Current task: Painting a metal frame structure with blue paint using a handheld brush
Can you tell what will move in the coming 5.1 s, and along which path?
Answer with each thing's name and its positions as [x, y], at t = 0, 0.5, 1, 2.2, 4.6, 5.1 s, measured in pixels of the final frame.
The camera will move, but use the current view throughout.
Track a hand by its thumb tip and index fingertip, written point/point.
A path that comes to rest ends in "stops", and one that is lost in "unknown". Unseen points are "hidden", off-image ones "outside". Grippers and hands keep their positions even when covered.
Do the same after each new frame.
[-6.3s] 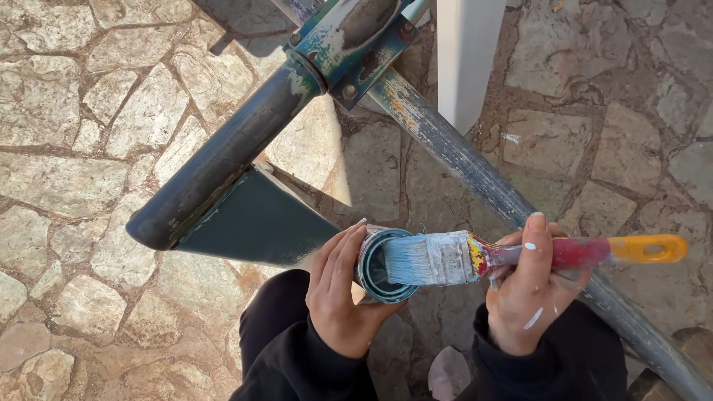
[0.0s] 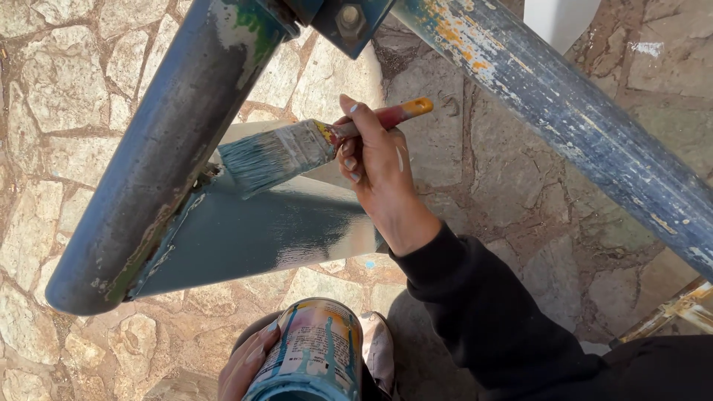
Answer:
paintbrush with red and yellow handle: [332, 134] [425, 189] [443, 229] [454, 233] [443, 238] [387, 205]
open can of blue paint: hidden hidden [289, 365] [299, 391] hidden hidden
right hand: [350, 103]/[342, 126] [430, 170]/[422, 185] [442, 211]/[438, 228] [457, 217]/[458, 231] [448, 230]/[448, 234] [396, 200]/[393, 196]

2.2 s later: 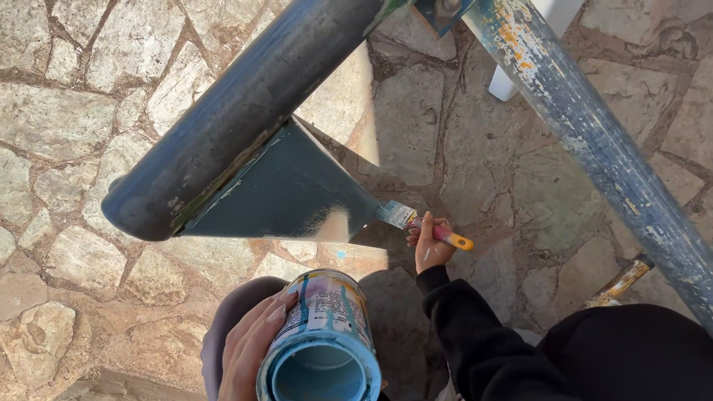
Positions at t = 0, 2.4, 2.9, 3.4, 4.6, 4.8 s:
paintbrush with red and yellow handle: [423, 226] [414, 229] [419, 171] [425, 199] [436, 174] [446, 186]
open can of blue paint: [321, 340] hidden hidden outside outside outside
right hand: [428, 211]/[426, 224] [420, 222]/[419, 226] [434, 164]/[424, 164] [428, 195]/[431, 196] [448, 196]/[421, 185] [459, 200]/[432, 200]

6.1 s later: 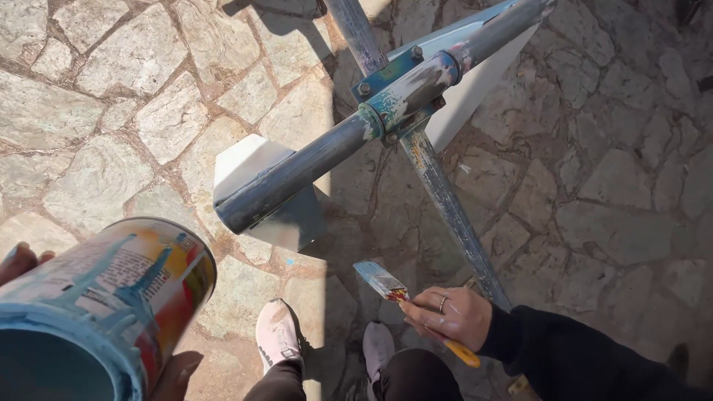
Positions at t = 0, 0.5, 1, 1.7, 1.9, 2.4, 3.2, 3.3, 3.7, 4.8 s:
paintbrush with red and yellow handle: [414, 310] outside outside hidden hidden hidden hidden hidden hidden hidden
right hand: [414, 326]/[404, 310] outside outside unknown

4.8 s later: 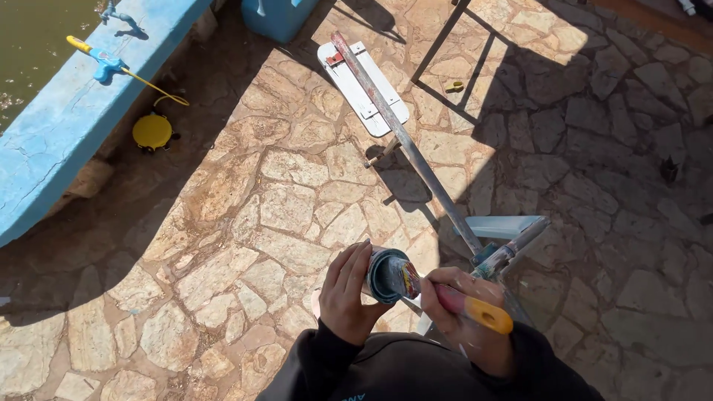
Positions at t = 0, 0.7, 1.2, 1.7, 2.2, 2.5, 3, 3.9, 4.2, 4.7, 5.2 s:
paintbrush with red and yellow handle: [441, 294] [372, 151] [443, 35] [498, 62] [468, 124] [431, 162] [479, 199] [482, 234] [473, 229] [462, 214] [463, 210]
open can of blue paint: [384, 275] [316, 171] [366, 45] [440, 29] [451, 58] [444, 80] [473, 122] [472, 165] [476, 162] [478, 154] [478, 152]
left hand: [397, 286]/[372, 250] [331, 186]/[296, 146] [376, 63]/[352, 21] [438, 52]/[448, 5] [438, 70]/[466, 49] [432, 90]/[463, 75] [464, 136]/[490, 111] [470, 171]/[475, 161] [474, 163]/[476, 161] [477, 155]/[480, 152] [477, 152]/[479, 151]
right hand: [426, 286]/[430, 287] [362, 141]/[365, 154] [445, 23]/[448, 30] [515, 55]/[505, 63] [484, 128]/[475, 128] [443, 172]/[437, 168] [492, 214]/[485, 208] [480, 231]/[483, 233] [473, 228]/[476, 230] [464, 213]/[463, 215] [460, 210]/[467, 211]

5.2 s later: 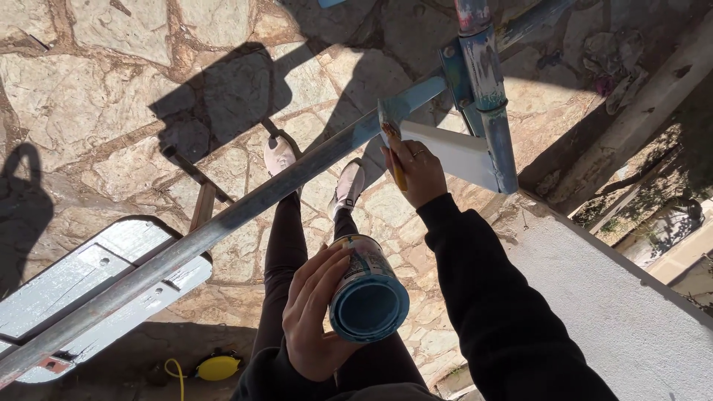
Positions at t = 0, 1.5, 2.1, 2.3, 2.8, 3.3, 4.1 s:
paintbrush with red and yellow handle: [391, 143] [376, 148] [319, 194] [370, 154] [462, 97] hidden hidden
open can of blue paint: [365, 292] [344, 319] [333, 326] [327, 323] [321, 318] [292, 318] [248, 315]
left hand: [382, 323]/[346, 264] [346, 338]/[316, 291] [341, 350]/[300, 298] [334, 346]/[299, 295] [332, 339]/[292, 293] [297, 344]/[265, 295] [251, 335]/[226, 293]
right hand: [390, 148]/[395, 134] [374, 151]/[373, 158] [322, 196]/[321, 180] [367, 158]/[366, 164] [458, 92]/[463, 101] [397, 50]/[421, 58] [392, 43]/[411, 45]

